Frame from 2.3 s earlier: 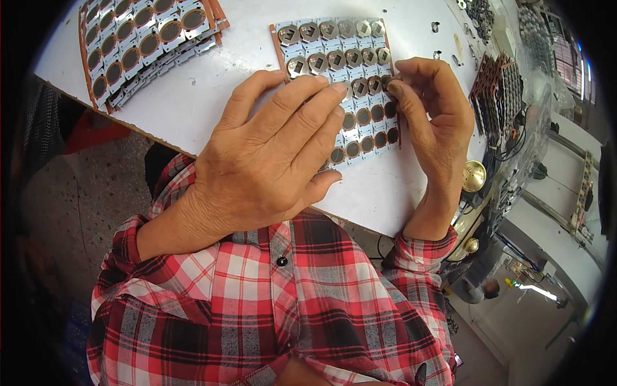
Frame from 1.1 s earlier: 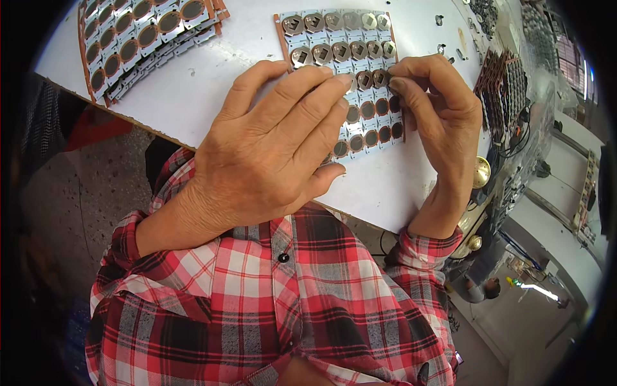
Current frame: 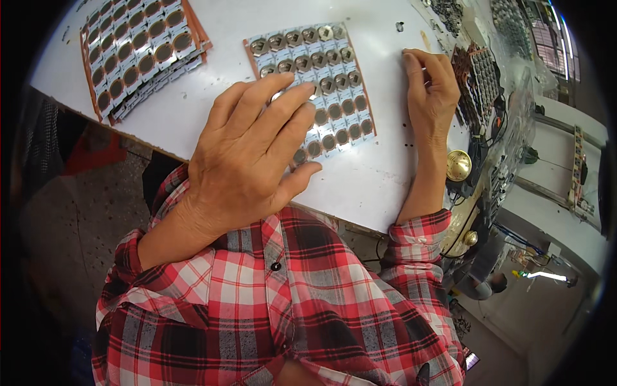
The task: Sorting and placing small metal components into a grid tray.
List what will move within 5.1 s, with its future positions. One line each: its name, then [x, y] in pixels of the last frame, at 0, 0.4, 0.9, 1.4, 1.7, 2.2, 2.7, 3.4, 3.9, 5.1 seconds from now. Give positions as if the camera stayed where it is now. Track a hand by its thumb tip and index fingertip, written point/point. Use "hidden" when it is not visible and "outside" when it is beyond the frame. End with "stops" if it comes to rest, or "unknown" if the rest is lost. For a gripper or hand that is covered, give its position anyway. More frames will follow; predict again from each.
small silver metal disc: [406, 54] [364, 84] [311, 110] [306, 109] [302, 108] stops
small silver metal disc: [411, 66] [411, 66] [411, 66] [411, 66] [411, 66] [411, 66] [409, 73] [346, 93] [324, 101] [315, 105]
left hand: [298, 165]/[308, 112] [313, 150]/[330, 85] [281, 130]/[297, 64] [283, 127]/[297, 58] [285, 123]/[300, 53] [290, 135]/[313, 63] [290, 93]/[304, 40] [301, 92]/[309, 56] [309, 146]/[307, 61] [292, 144]/[310, 70]
right hand: [407, 61]/[408, 53] [374, 84]/[371, 60] [323, 106]/[321, 89] [319, 108]/[320, 97] [321, 106]/[318, 99] [366, 79]/[367, 63] [409, 77]/[412, 78] [350, 98]/[347, 83] [329, 99]/[329, 86] [327, 111]/[325, 103]

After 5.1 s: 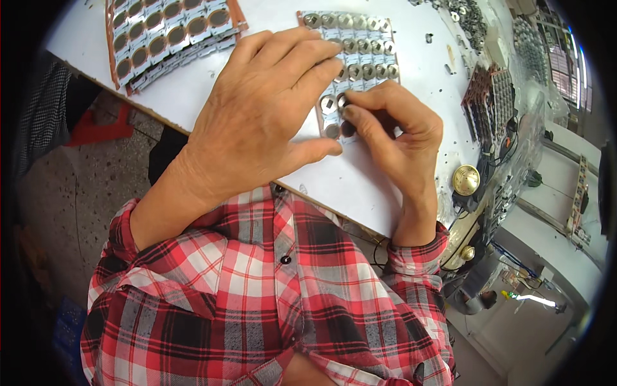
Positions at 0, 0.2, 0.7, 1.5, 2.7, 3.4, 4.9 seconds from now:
small silver metal disc: [448, 69] [448, 69] [448, 69] [428, 70] [369, 97] [364, 98] [360, 92]
left hand: [313, 137]/[343, 65] [314, 125]/[343, 60] [326, 98]/[350, 52] [312, 133]/[344, 64] [309, 137]/[338, 74] unknown
right hand: [352, 108]/[352, 101] [360, 109]/[357, 95] [358, 109]/[355, 92] [432, 77]/[428, 65] [376, 96]/[374, 84] [374, 98]/[373, 88] [430, 50]/[429, 44]

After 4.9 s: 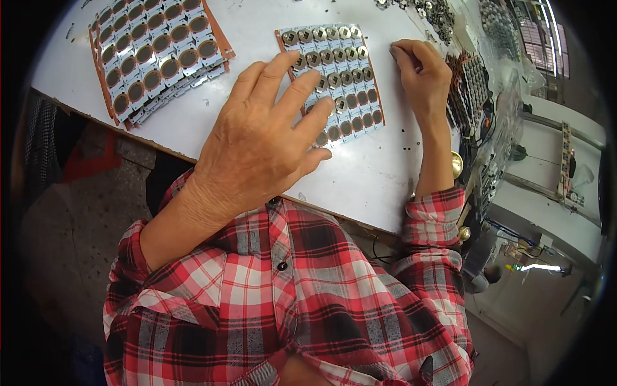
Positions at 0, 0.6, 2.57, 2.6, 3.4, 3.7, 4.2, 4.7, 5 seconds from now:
small silver metal disc: [393, 47] [392, 86] [348, 106] [350, 98] [342, 125] stops
handful of silver metal discs: hidden hidden hidden hidden outside outside [384, 7] [409, 64] [397, 82]
left hand: [312, 153]/[328, 103] [301, 151]/[323, 103] [311, 156]/[337, 111] [312, 156]/[337, 111] [316, 169]/[324, 120] [317, 173]/[325, 124] [318, 170]/[316, 123] [309, 182]/[313, 129] [303, 183]/[307, 135]
right hand: [399, 50]/[397, 45] [393, 86]/[390, 71] [352, 110]/[352, 98] [352, 110]/[351, 97] outside outside [376, 9]/outside [396, 63]/[401, 53] [398, 87]/[404, 83]

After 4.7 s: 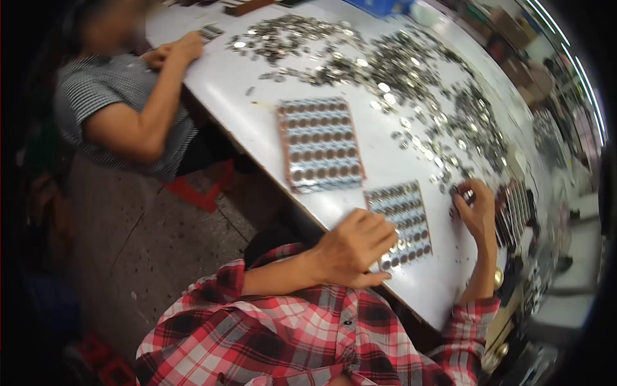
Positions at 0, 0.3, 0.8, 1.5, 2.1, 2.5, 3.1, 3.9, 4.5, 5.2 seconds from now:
handful of silver metal discs: [466, 195] [455, 210] hidden hidden hidden hidden hidden hidden hidden hidden
small silver metal disc: hidden hidden [450, 238] [446, 233] [445, 224] [433, 225] [435, 223] [393, 254] stops
left hand: [383, 275]/[395, 237] [379, 274]/[391, 240] [378, 274]/[391, 241] [379, 270]/[389, 236] [378, 269]/[392, 234] [381, 269]/[396, 236] [378, 262]/[398, 227] [381, 243]/[394, 218] [382, 240]/[394, 218] [375, 231]/[396, 217]
right hand: [457, 195]/[461, 187] [456, 214]/[461, 211] [455, 237]/[459, 234] [443, 235]/[442, 219] [443, 224]/[444, 212] [436, 227]/[433, 219] [436, 227]/[434, 215] [397, 252]/[400, 248] [398, 254]/[398, 246] [464, 281]/[469, 271]

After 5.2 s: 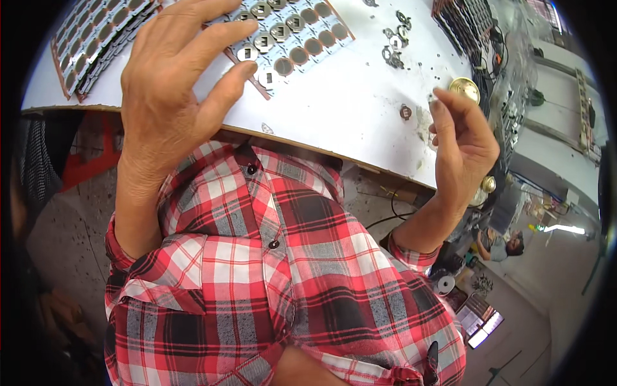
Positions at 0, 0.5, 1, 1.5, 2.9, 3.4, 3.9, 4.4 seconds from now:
small silver metal disc: [405, 113] [353, 86] [292, 75] [284, 75] [282, 78] [275, 76] stops
small silver metal disc: [367, 2] [367, 2] [367, 2] [367, 2] [367, 2] [374, 3] [332, 41] [327, 46]
left hand: [233, 62]/[257, 22] [262, 59]/[253, 21] [236, 73]/[237, 28] [238, 71]/[239, 27] [243, 63]/[241, 26] [236, 70]/[252, 31] [234, 72]/[237, 29] [235, 73]/[236, 30]
right hand: [430, 105]/[434, 88] [361, 86]/[356, 80] [306, 69]/[299, 62] [303, 74]/[297, 61] [303, 76]/[302, 67] [380, 2]/outside [342, 39]/[338, 23] [335, 49]/[333, 27]

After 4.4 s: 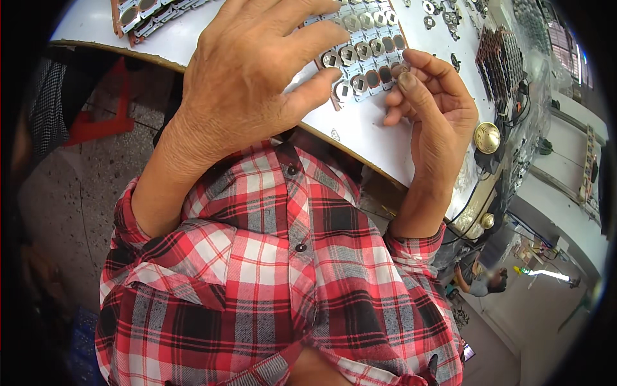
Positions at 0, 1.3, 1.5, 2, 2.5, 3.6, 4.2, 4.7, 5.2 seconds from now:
small silver metal disc: [400, 71] [373, 81] [372, 81] [376, 84] [370, 81] stops
small silver metal disc: [429, 22] [429, 22] [429, 22] [429, 22] [429, 23] [387, 76] [383, 78] [384, 81] [386, 85]
left hand: [318, 69]/[333, 30] [321, 68]/[334, 27] [325, 69]/[338, 27] [331, 72]/[339, 30] [322, 66]/[343, 33] [329, 67]/[349, 32] [332, 70]/[353, 42] [362, 78]/[387, 59] [363, 75]/[386, 55]
right hand: [405, 75]/[405, 55] [385, 82]/[364, 49] [381, 81]/[379, 50] [384, 83]/[387, 60] [437, 27]/[437, 23] [393, 69]/[394, 58] [390, 79]/[387, 75] [390, 86]/[389, 76] [386, 96]/[391, 79]

